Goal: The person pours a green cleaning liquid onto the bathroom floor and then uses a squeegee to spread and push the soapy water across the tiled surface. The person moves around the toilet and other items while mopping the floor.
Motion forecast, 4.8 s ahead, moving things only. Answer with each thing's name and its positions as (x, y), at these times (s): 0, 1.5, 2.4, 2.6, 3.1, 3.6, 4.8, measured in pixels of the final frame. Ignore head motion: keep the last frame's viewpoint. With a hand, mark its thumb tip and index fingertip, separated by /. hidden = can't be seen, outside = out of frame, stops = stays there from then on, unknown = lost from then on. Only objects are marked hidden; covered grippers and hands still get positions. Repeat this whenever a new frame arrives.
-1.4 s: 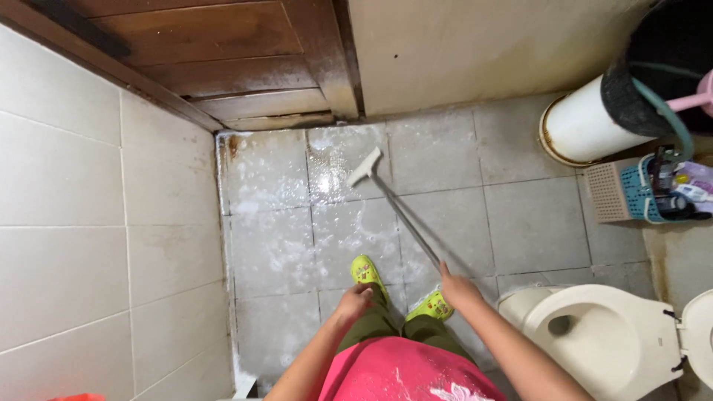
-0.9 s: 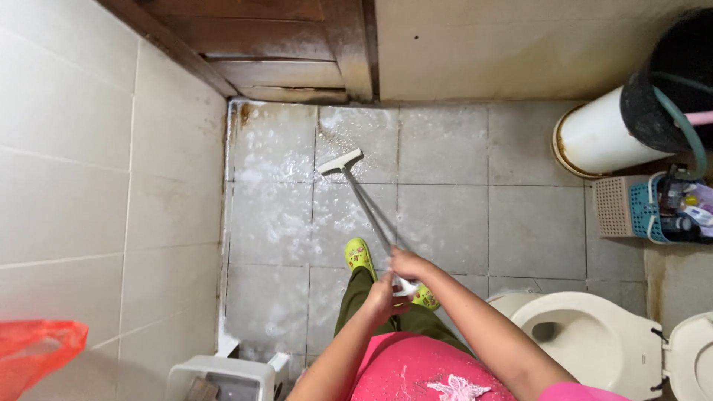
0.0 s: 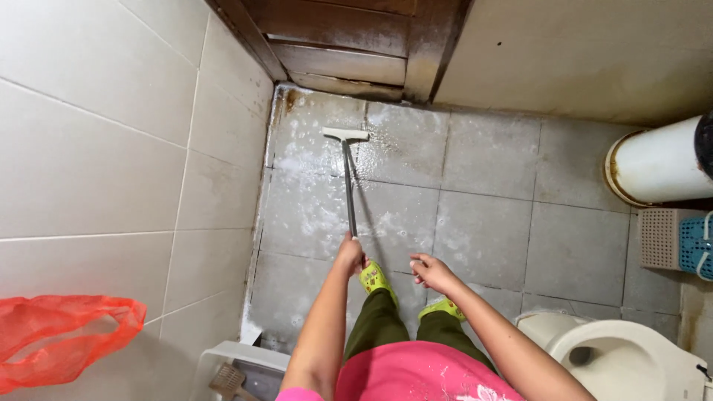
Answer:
long-handled floor squeegee with white head: (349, 192) (321, 193) (420, 253) (462, 262) (524, 280) (614, 306) (619, 321)
left hand: (352, 251)/(348, 234) (316, 249)/(321, 247) (359, 295)/(360, 287) (396, 296)/(403, 285) (458, 307)/(443, 299) (535, 327)/(531, 318) (556, 250)/(542, 249)
right hand: (412, 265)/(409, 259) (399, 255)/(397, 251) (438, 286)/(437, 281) (452, 294)/(451, 288) (514, 332)/(509, 289) (544, 320)/(551, 302) (558, 330)/(558, 327)

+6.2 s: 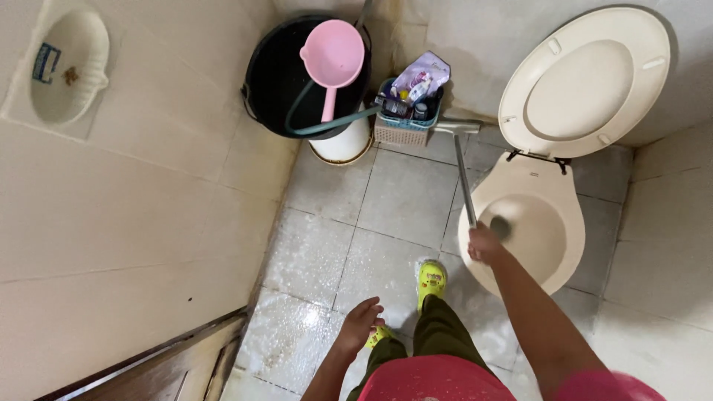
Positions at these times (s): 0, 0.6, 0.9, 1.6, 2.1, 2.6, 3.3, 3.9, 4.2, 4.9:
long-handled floor squeegee with white head: (465, 182) (413, 211) (411, 270) (380, 253) (303, 212) (316, 258) (303, 288) (298, 327) (343, 368) (407, 333)
left hand: (377, 308)/(380, 301) (359, 333)/(364, 325) (353, 349)/(360, 343) (352, 334)/(357, 325) (360, 325)/(364, 317) (350, 333)/(353, 327) (350, 343)/(355, 337) (331, 395)/(320, 393) outside outside
right hand: (465, 240)/(466, 238) (439, 274)/(439, 266) (462, 341)/(463, 325) (456, 296)/(442, 271) (355, 239)/(348, 223) (379, 298)/(371, 277) (364, 319)/(357, 299) (361, 378)/(356, 366) (415, 366)/(410, 352) (431, 373)/(398, 351)

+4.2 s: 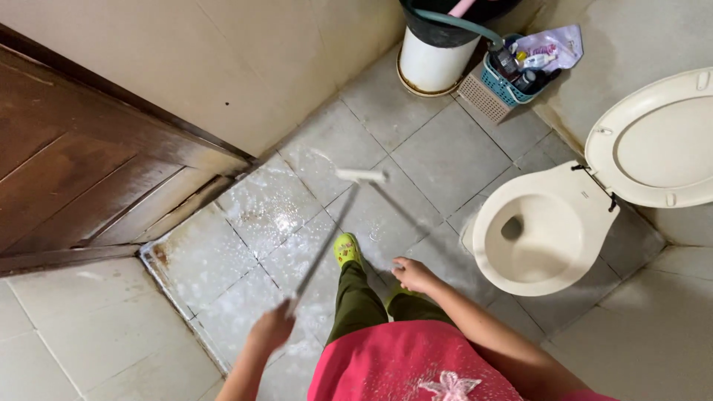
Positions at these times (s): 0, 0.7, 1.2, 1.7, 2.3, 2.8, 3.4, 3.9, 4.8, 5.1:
long-handled floor squeegee with white head: (330, 238) (402, 243) (337, 299) (361, 347) (419, 358) (524, 371) outside outside (462, 391) outside
left hand: (293, 313)/(289, 295) (358, 307)/(360, 292) (278, 379)/(282, 362) outside/(287, 392) outside/(351, 399) outside (416, 397)/(418, 367) (379, 364)/(388, 339) (384, 365)/(391, 340) (402, 376)/(409, 350)
right hand: (392, 270)/(391, 261) (394, 289)/(378, 258) (314, 340)/(307, 328) (318, 378)/(319, 365) (379, 386)/(377, 375) (510, 385)/(502, 383) outside outside outside outside

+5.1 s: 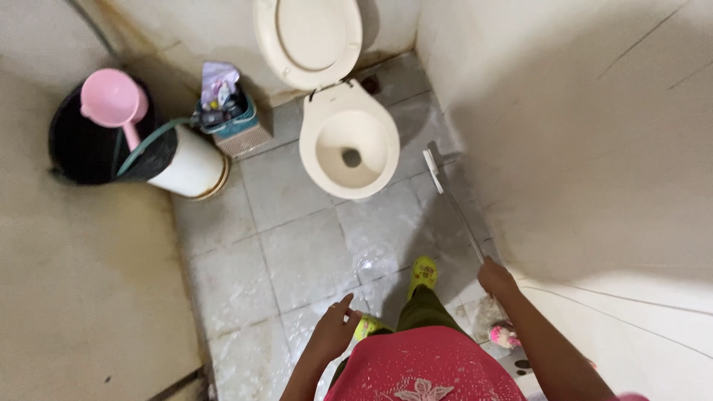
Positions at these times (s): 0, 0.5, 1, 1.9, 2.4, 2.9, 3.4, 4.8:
long-handled floor squeegee with white head: (463, 221) (496, 246) (471, 230) (464, 158) (432, 71) (458, 121) (463, 118) (448, 113)
left hand: (359, 311)/(353, 294) (386, 301)/(380, 283) (384, 285)/(377, 272) (458, 239)/(455, 243) (426, 216)/(426, 220) (433, 203)/(430, 204) (430, 196)/(429, 195) (418, 188)/(414, 189)
right hand: (490, 279)/(485, 264) (518, 320)/(527, 302) (471, 282)/(483, 269) (484, 212)/(488, 202) (446, 113)/(451, 104) (482, 159)/(484, 164) (493, 156)/(497, 151) (478, 160)/(482, 150)

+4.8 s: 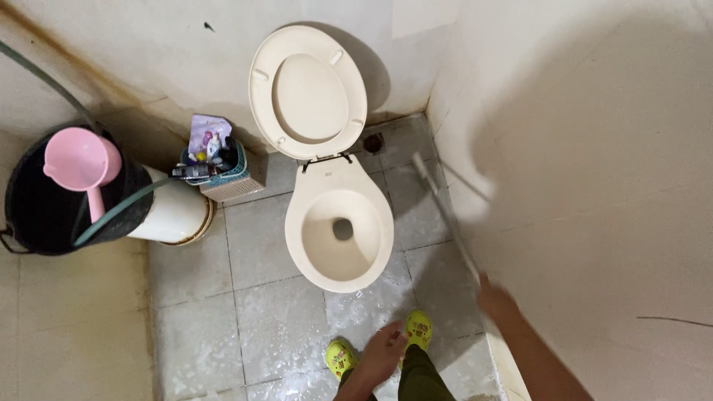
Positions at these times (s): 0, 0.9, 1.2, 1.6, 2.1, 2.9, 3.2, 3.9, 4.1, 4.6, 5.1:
long-handled floor squeegee with white head: (451, 222) (446, 291) (435, 204) (453, 294) (443, 272) (460, 298) (448, 224) (433, 183) (434, 164) (457, 291) (427, 255)
left hand: (404, 335)/(401, 324) (377, 344)/(376, 331) (374, 330)/(372, 318) (372, 347)/(372, 332) (370, 355)/(372, 337) (394, 346)/(396, 339) (395, 350)/(395, 342) (395, 340)/(394, 340) (392, 339)/(392, 341) (383, 334)/(383, 326) (375, 345)/(378, 337)
right hand: (478, 287)/(484, 271) (483, 358)/(488, 340) (459, 259)/(464, 242) (482, 371)/(488, 349) (458, 330)/(464, 313) (495, 375)/(492, 352) (480, 310)/(474, 278) (455, 229)/(457, 223) (454, 210)/(458, 199) (507, 372)/(498, 340) (464, 320)/(463, 297)

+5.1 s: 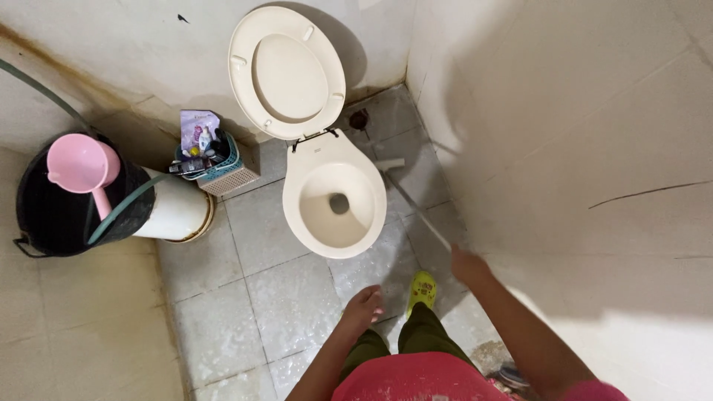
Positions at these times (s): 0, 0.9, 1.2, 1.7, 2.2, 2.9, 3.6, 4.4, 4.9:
long-handled floor squeegee with white head: (418, 212) (419, 209) (388, 280) (368, 317) (327, 365) (318, 350) (242, 399) outside outside
left hand: (377, 292)/(380, 287) (406, 304)/(411, 303) (373, 354)/(375, 355) (331, 388)/(331, 368) outside outside outside outside outside/(225, 400)
right hand: (458, 264)/(455, 245) (439, 275)/(443, 254) (363, 364)/(367, 355) (385, 364)/(389, 350) (422, 350)/(425, 340) (404, 336)/(403, 326) outside (221, 373)/(222, 367) (218, 388)/(218, 379)

